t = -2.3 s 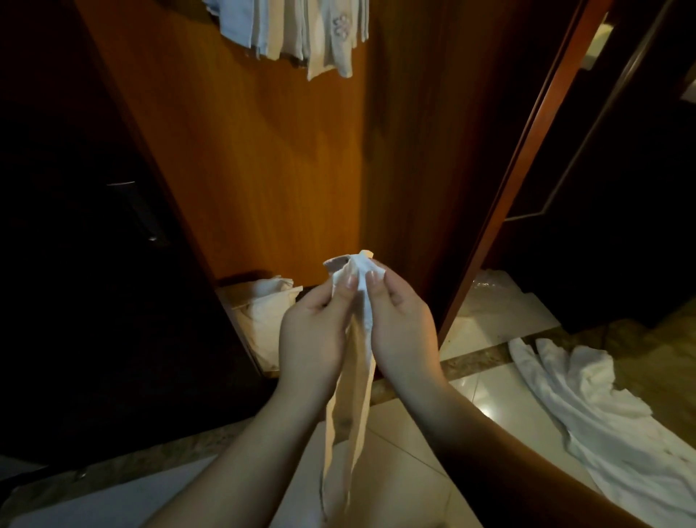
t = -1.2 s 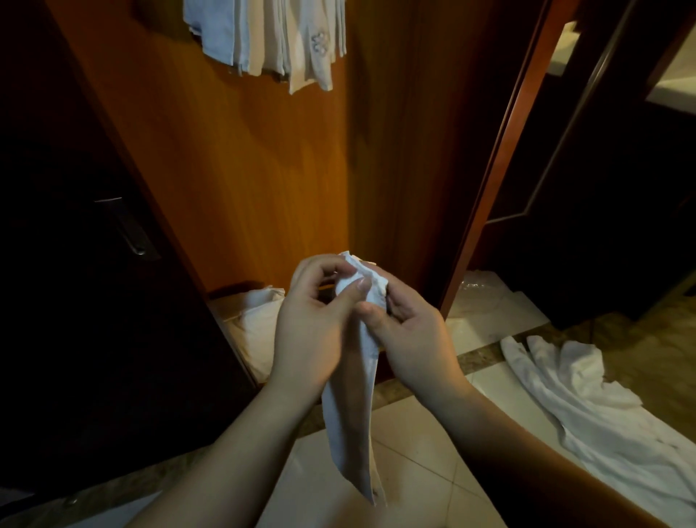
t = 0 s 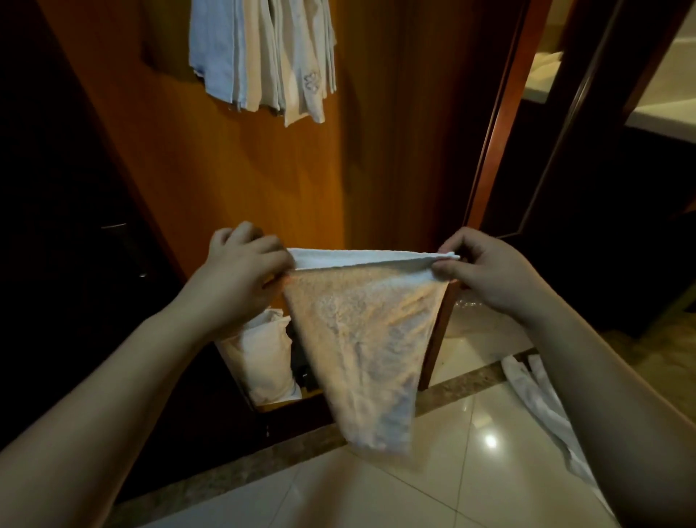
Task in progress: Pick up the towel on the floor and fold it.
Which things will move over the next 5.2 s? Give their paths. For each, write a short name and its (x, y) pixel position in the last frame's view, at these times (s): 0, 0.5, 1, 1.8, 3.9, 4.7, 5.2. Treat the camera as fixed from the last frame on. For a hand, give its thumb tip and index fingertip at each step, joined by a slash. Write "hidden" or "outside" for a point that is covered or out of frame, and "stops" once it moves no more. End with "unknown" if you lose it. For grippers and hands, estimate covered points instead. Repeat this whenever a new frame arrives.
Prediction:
white towel with blue flower logo: (364, 337) (350, 325) (359, 307) (336, 304) hidden hidden (238, 368)
left hand: (279, 283)/(286, 272) (274, 234)/(270, 217) (271, 211)/(265, 202) (283, 201)/(305, 202) unknown
right hand: (430, 263)/(436, 259) (413, 231)/(428, 226) (432, 164)/(427, 182) (419, 212)/(384, 215) unknown

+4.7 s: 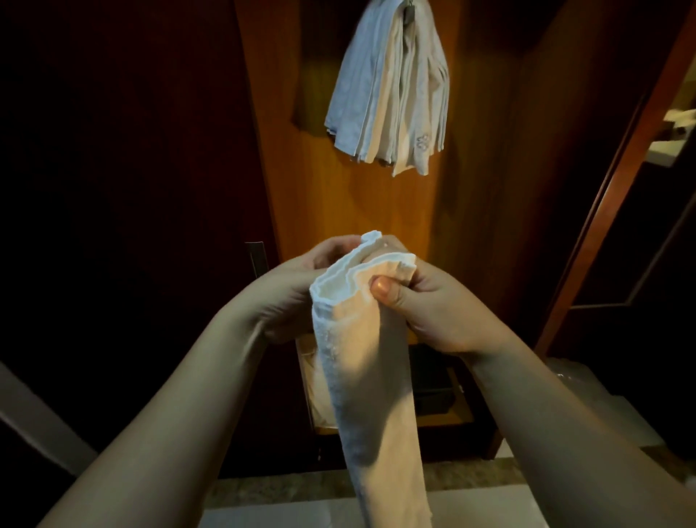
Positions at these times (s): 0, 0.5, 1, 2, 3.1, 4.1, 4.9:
white towel with blue flower logo: hidden (377, 361) (364, 350) (343, 330) (375, 302) (386, 327) (431, 300)

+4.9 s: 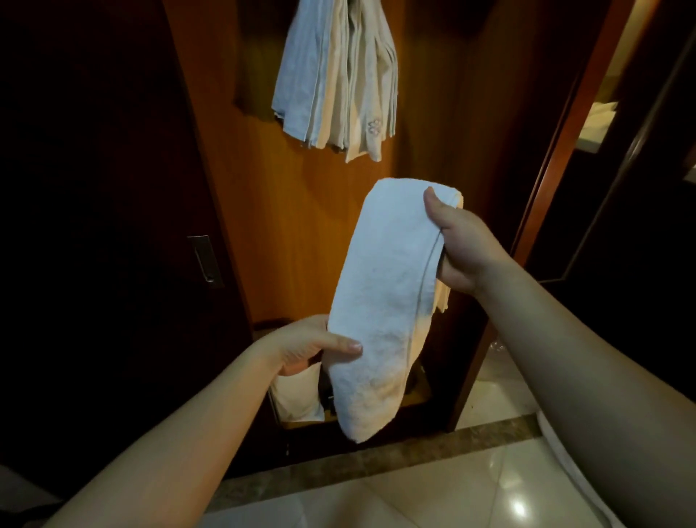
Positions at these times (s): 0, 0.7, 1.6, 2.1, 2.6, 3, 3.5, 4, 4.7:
white towel with blue flower logo: (386, 288) (395, 200) (391, 201) (415, 209) (367, 238) (341, 251) (339, 261) (367, 235) (412, 228)
left hand: (363, 354)/(370, 330) (396, 256)/(362, 223) (401, 255)/(367, 224) (301, 285)/(295, 287) (236, 287)/(239, 267) (217, 267)/(220, 250) (203, 296)/(189, 290) (228, 309)/(234, 329) (310, 347)/(314, 335)
right hand: (420, 193)/(396, 204) (418, 110)/(397, 128) (399, 109)/(391, 160) (474, 130)/(456, 161) (470, 163)/(458, 172) (456, 191)/(448, 195) (451, 214)/(431, 222) (464, 170)/(438, 172) (509, 143)/(479, 148)

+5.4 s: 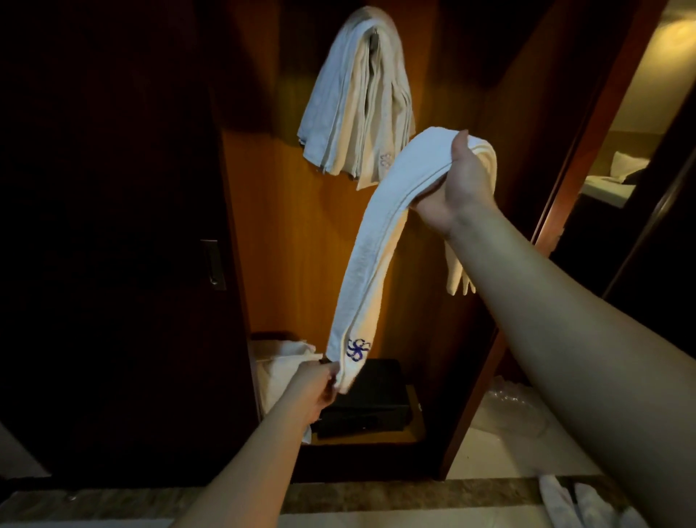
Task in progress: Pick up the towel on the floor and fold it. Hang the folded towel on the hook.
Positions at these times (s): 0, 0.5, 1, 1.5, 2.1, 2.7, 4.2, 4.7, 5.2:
white towel with blue flower logo: (386, 212) (344, 150) (360, 89) (361, 43) outside (367, 10) (320, 76) (320, 76) hidden
left hand: (338, 366)/(338, 368) (350, 149)/(382, 171) (299, 88)/(331, 105) (312, 3)/(332, 44) outside outside/(335, 13) unknown
right hand: (451, 135)/(423, 150) (382, 52)/(355, 85) (396, 50)/(389, 71) (404, 31)/(403, 53) outside outside/(392, 30) unknown

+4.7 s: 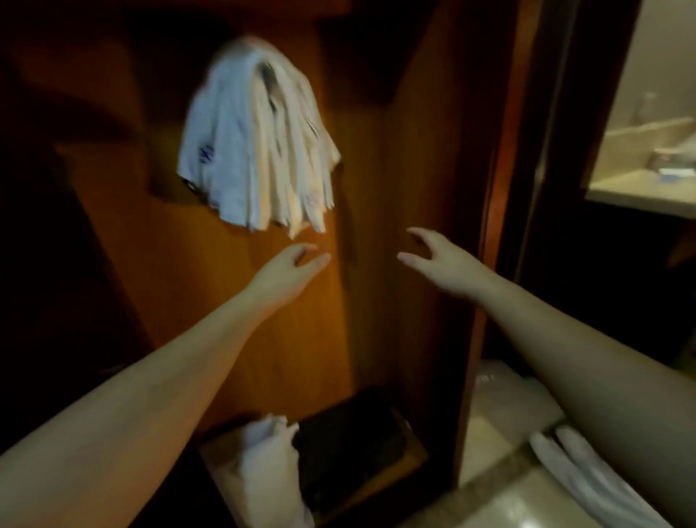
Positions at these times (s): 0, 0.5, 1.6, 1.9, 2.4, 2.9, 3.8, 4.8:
white towel with red flower logo: hidden hidden (677, 496) (677, 496) (677, 496) (677, 508) outside (643, 309)
left hand: (327, 252)/(318, 242) (512, 363)/(503, 349) (651, 392)/(645, 396) (672, 411)/(668, 416) (669, 468)/(662, 471) outside/(689, 490) outside (673, 249)/(680, 255)
right hand: (397, 250)/(408, 223) (566, 408)/(577, 387) outside outside (688, 489)/(689, 498) outside/(694, 485) outside (666, 290)/(667, 290)

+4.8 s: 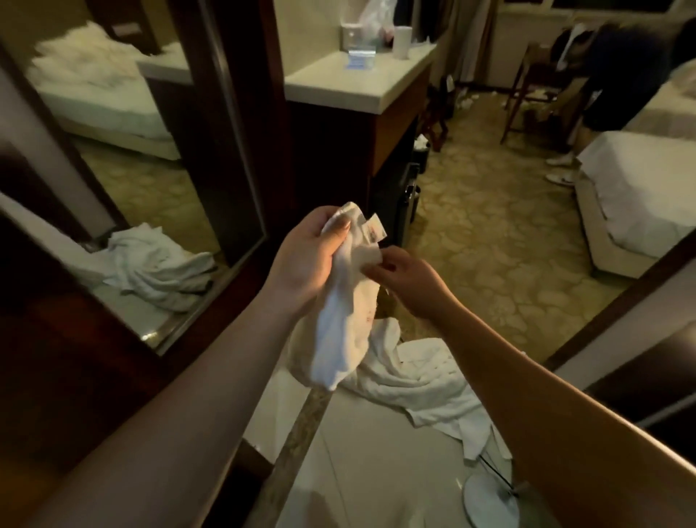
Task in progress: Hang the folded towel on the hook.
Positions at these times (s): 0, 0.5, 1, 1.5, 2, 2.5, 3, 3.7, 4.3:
white towel with red flower logo: (343, 305) outside outside hidden hidden hidden hidden hidden hidden
left hand: (349, 216)/(359, 222) outside unknown
right hand: (361, 266)/(362, 264) (309, 451)/(326, 436) outside unknown

